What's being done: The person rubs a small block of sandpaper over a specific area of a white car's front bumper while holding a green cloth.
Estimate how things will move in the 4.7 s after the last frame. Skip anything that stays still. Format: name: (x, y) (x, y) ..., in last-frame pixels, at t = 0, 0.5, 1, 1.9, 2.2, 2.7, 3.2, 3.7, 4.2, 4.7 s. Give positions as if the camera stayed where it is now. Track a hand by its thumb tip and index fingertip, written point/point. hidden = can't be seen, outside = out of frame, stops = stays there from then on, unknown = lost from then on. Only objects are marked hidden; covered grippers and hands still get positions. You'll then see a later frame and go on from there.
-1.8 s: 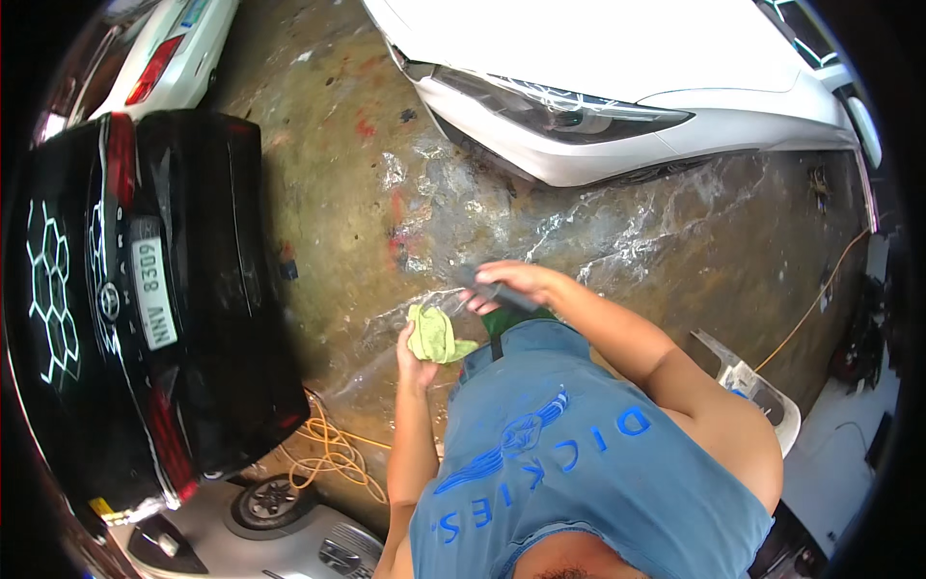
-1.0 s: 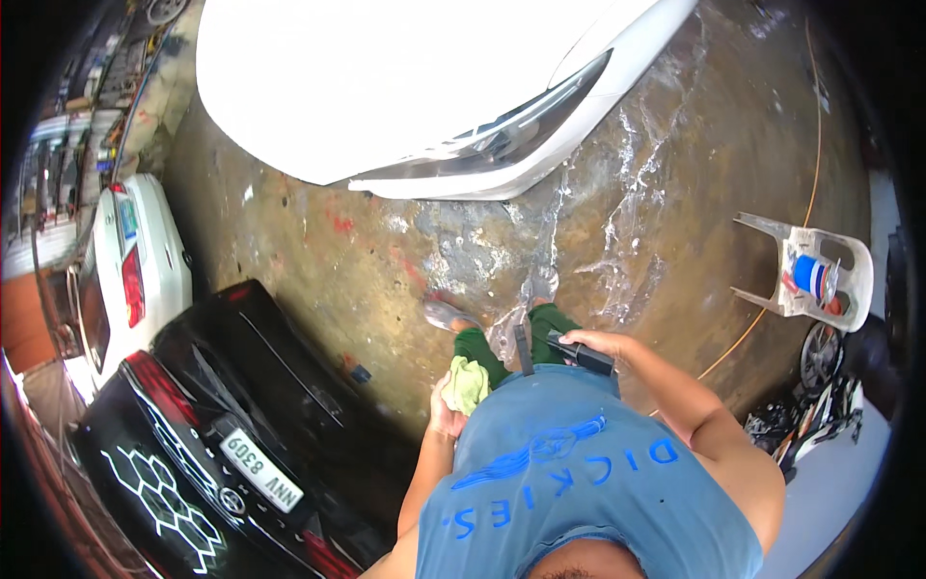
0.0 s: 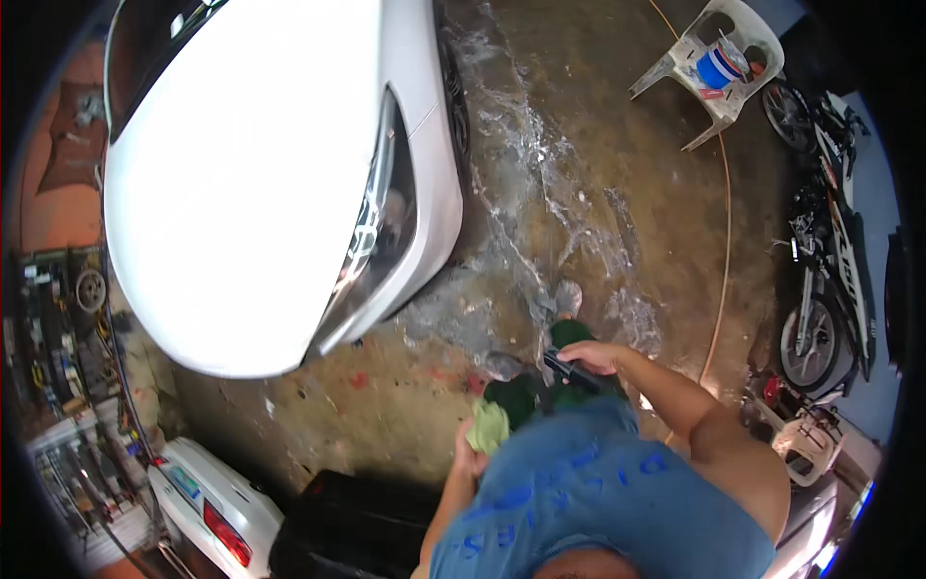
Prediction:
light green cloth: (488, 427) (444, 237) (433, 192) stops
black sandpaper block: (573, 372) (483, 257) (465, 211) (457, 215) (458, 208) (454, 215) (452, 216) (468, 197) (454, 216) (454, 207)
left hand: (471, 417)/(493, 409) (442, 257)/(455, 232) (429, 219)/(440, 208) (441, 218)/(441, 215) stops
right hand: (556, 358)/(551, 369) (481, 241)/(476, 226) (459, 216)/(470, 199) (455, 216)/(460, 214) (456, 212)/(460, 209) (452, 219)/(458, 216) (450, 222)/(456, 220) (465, 203)/(472, 201) (450, 221)/(458, 219) (450, 211)/(457, 209)

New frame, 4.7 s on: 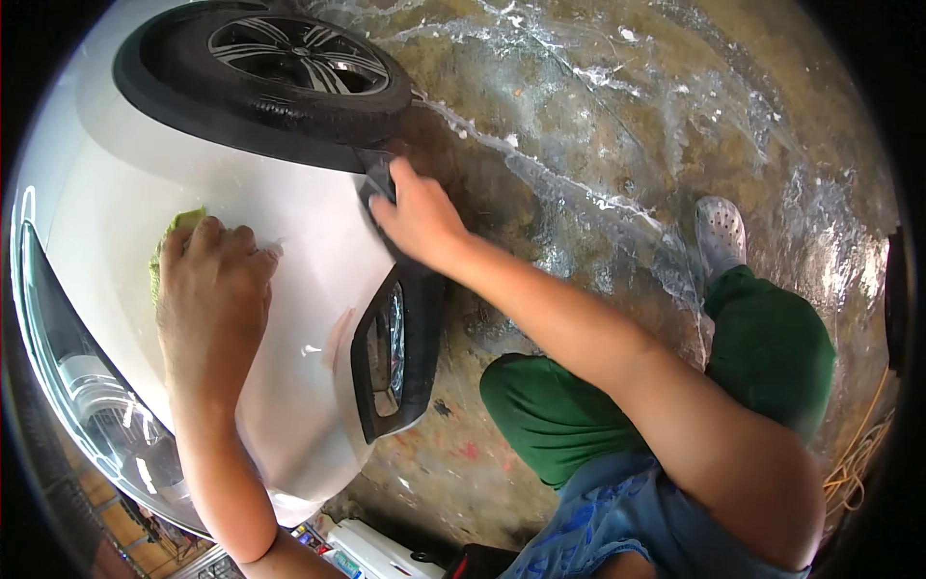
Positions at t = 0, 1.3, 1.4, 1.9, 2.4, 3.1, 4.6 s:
light green cloth: (181, 229) (183, 217) (182, 219) (185, 216) (194, 225) (195, 223) (200, 211)
black sandpaper block: (379, 187) (385, 182) (382, 179) (403, 180) (388, 201) (394, 200) (401, 149)
right hand: (373, 200)/(394, 184) (382, 192)/(400, 172) (380, 191)/(401, 173) (398, 192)/(420, 178) (383, 214)/(406, 199) (390, 216)/(412, 201) (399, 164)/(420, 149)

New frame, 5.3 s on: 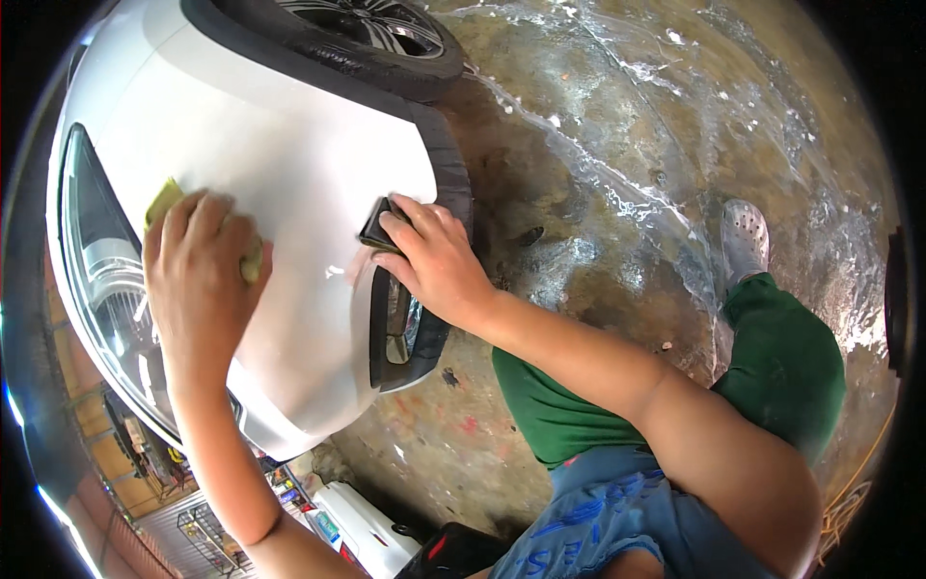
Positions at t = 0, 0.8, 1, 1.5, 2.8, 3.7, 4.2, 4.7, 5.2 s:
light green cloth: (195, 224) (195, 213) (203, 231) (207, 285) (254, 240) (248, 241) (246, 241) (245, 229) (255, 253)
black sandpaper block: (382, 226) (473, 93) (463, 89) (396, 152) (358, 251) (365, 237) (359, 251) (364, 262) (362, 237)
left hand: (250, 242)/(236, 227) (224, 220)/(229, 193) (209, 236)/(222, 191) (236, 315)/(214, 248) (303, 245)/(302, 240) (309, 271)/(311, 272) (306, 270)/(305, 271) (307, 271)/(308, 271) (295, 268)/(310, 234)
right hand: (385, 258)/(387, 221) (467, 46)/(486, 29) (465, 36)/(478, 28) (381, 160)/(388, 130) (367, 267)/(356, 241) (371, 269)/(363, 244) (364, 278)/(356, 255) (352, 276)/(358, 250) (343, 255)/(367, 223)

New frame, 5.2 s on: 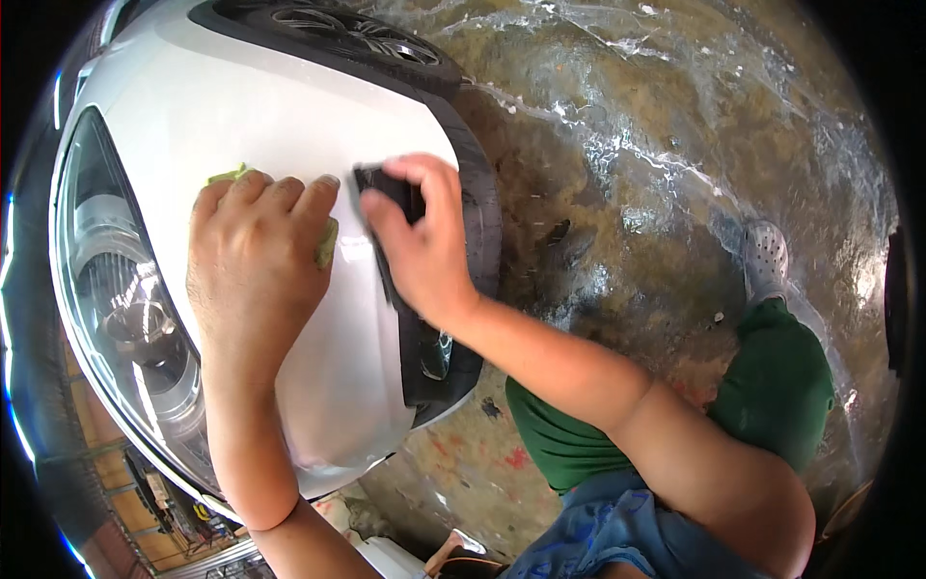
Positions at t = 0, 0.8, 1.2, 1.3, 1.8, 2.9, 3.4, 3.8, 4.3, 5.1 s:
light green cloth: (260, 203) (274, 213) (283, 217) (283, 221) (276, 203) (277, 222) (271, 217) (279, 210) (284, 216) (378, 177)
black sandpaper block: (385, 200) (382, 255) (375, 268) (386, 226) (419, 158) (393, 229) (379, 263) (407, 197) (476, 178) (456, 187)
left hand: (308, 226)/(325, 178) (304, 235)/(321, 189) (312, 237)/(325, 197) (312, 238)/(325, 199) (319, 235)/(326, 232) (310, 235)/(312, 231) (296, 224)/(297, 219) (309, 218)/(309, 214) (330, 259)/(317, 228) (378, 207)/(371, 170)
right hand: (364, 223)/(389, 183) (361, 262)/(387, 224) (357, 275)/(383, 236) (371, 218)/(397, 188) (398, 164)/(422, 140) (382, 236)/(382, 199) (379, 280)/(371, 244) (386, 246)/(385, 211) (451, 179)/(465, 152) (440, 192)/(454, 171)

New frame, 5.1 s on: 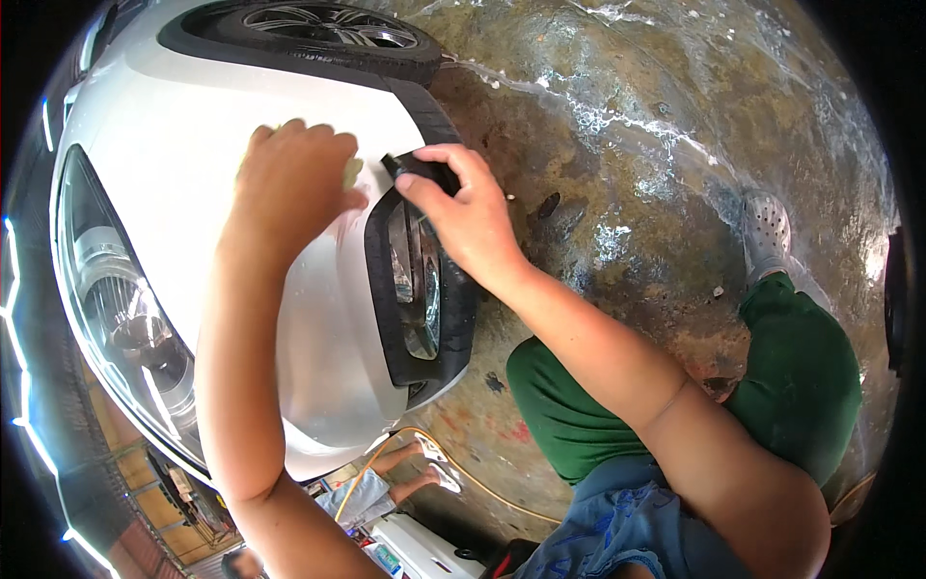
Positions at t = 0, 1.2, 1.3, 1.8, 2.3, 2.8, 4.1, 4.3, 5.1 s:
light green cloth: (344, 174) (260, 218) (252, 228) (261, 223) (241, 231) (252, 232) (265, 219) (259, 230) (271, 250)
black sandpaper block: (421, 175) (397, 172) (359, 216) (387, 185) (350, 264) (351, 221) (402, 357) (379, 260) (373, 234)
left hand: (347, 202)/(337, 168) (279, 243)/(285, 236) (282, 243)/(286, 235) (281, 237)/(284, 225) (260, 240)/(261, 223) (268, 242)/(270, 222) (286, 238)/(285, 215) (280, 243)/(282, 220) (298, 262)/(300, 257)
right hand: (404, 183)/(419, 159) (371, 199)/(375, 172) (357, 221)/(362, 191) (368, 209)/(376, 179) (355, 286)/(341, 255) (355, 263)/(337, 229) (413, 351)/(353, 267) (395, 278)/(374, 220) (359, 230)/(373, 216)

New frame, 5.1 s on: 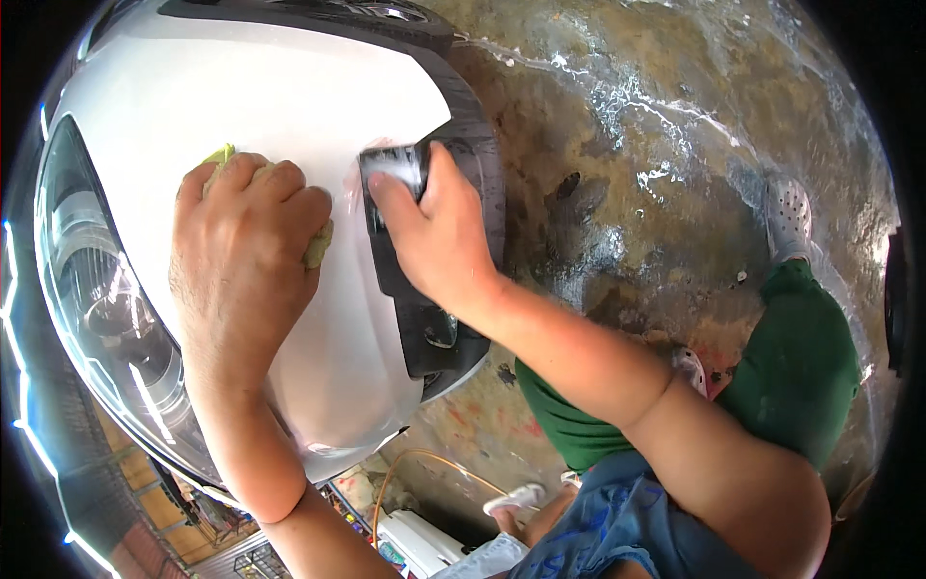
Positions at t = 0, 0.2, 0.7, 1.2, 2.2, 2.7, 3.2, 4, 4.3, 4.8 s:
light green cloth: (269, 206) (275, 218) (270, 224) (288, 215) (289, 218) (288, 225) (291, 220) (279, 207) (276, 209) (276, 221)
black sandpaper block: (391, 195) (388, 203) (385, 229) (398, 153) (392, 226) (402, 189) (405, 205) (406, 175) (393, 168) (379, 160)
left hand: (301, 220)/(305, 214) (303, 230)/(309, 230) (305, 236)/(332, 209) (317, 239)/(336, 222) (308, 245)/(334, 213) (316, 242)/(331, 224) (321, 237)/(333, 222) (314, 222)/(316, 206) (302, 226)/(311, 211) (309, 232)/(322, 220)
right hand: (375, 189)/(391, 176) (378, 179)/(398, 168) (380, 202)/(398, 177) (384, 163)/(396, 148) (377, 195)/(396, 185) (391, 172)/(407, 167) (391, 182)/(399, 166) (390, 160)/(407, 152) (378, 162)/(402, 156) (370, 145)/(396, 130)

